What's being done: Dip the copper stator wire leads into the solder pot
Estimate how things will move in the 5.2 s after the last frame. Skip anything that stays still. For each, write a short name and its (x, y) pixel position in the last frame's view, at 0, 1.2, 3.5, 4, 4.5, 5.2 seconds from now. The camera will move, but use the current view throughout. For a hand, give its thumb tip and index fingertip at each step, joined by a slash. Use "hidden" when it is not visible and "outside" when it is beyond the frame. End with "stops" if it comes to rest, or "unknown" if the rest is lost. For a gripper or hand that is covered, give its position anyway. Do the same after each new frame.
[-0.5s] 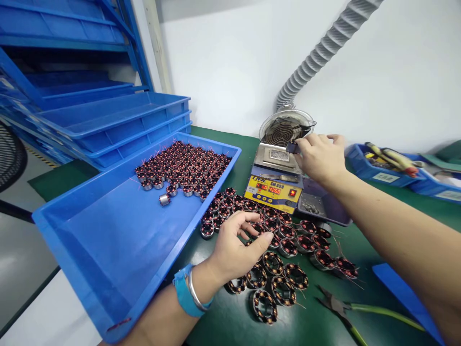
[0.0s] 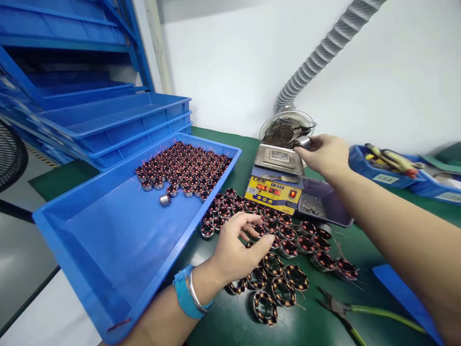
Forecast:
copper-wound stator: (303, 143) hidden (300, 328) (300, 328) (297, 319) (290, 330)
bunch of copper-wound stators: (254, 285) (254, 285) (254, 285) (254, 285) (255, 276) (249, 280)
bunch of copper-wound stators: (285, 278) (285, 278) (285, 278) (285, 278) (281, 278) (281, 291)
left hand: (272, 237)/(264, 222) (262, 232)/(252, 216) unknown

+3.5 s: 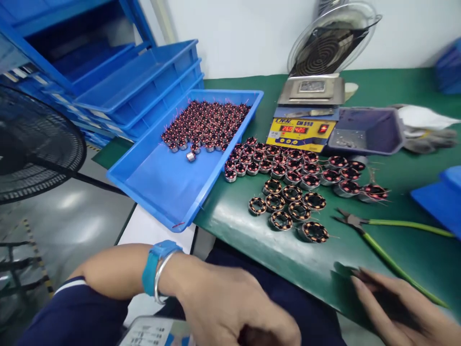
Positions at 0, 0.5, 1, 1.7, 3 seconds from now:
bunch of copper-wound stators: (271, 205) (271, 205) (276, 204) (270, 208) (269, 225)
bunch of copper-wound stators: (301, 202) (301, 202) (301, 202) (301, 214) (328, 232)
right hand: (359, 283)/(357, 272) (326, 223)/(317, 208) (318, 209)/(301, 209) (317, 223)/(297, 220) (348, 252)/(318, 245)

